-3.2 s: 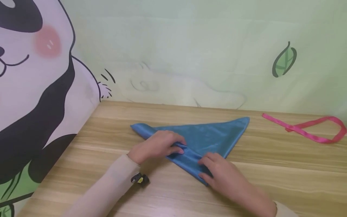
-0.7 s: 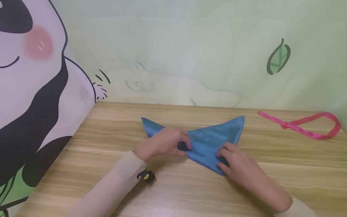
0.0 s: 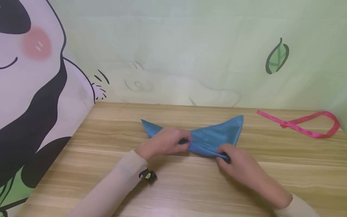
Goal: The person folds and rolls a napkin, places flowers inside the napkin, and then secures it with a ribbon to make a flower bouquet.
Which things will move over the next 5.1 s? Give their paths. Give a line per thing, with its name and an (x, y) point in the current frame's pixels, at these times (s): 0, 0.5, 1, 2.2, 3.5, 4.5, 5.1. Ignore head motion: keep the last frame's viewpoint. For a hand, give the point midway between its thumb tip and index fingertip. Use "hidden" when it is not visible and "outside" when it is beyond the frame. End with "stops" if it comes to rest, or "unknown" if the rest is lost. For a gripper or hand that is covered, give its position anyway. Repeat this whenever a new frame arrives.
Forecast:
blue satin napkin: (200, 140) (198, 143) (196, 144) (202, 144) (195, 153) (201, 152) (197, 151)
left hand: (187, 141) (191, 134) (190, 134) (195, 142) (192, 141) (195, 151) (195, 139)
right hand: (211, 153) (215, 145) (217, 145) (216, 152) (222, 147) (222, 154) (223, 143)

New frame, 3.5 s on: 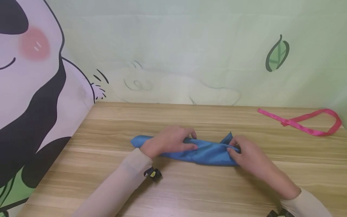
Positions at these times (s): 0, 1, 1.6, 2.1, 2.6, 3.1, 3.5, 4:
blue satin napkin: (195, 152) (200, 151) (196, 150) (194, 151) (192, 147) (187, 146) (195, 144) (200, 146)
left hand: (192, 140) (195, 151) (195, 138) (192, 138) (190, 134) (203, 149) (199, 147) (198, 146)
right hand: (222, 146) (222, 152) (223, 142) (220, 142) (220, 139) (220, 142) (220, 157) (220, 158)

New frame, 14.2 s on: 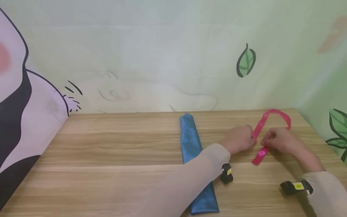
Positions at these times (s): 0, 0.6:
pink ribbon: (272, 113) (266, 118)
right hand: (255, 140) (259, 133)

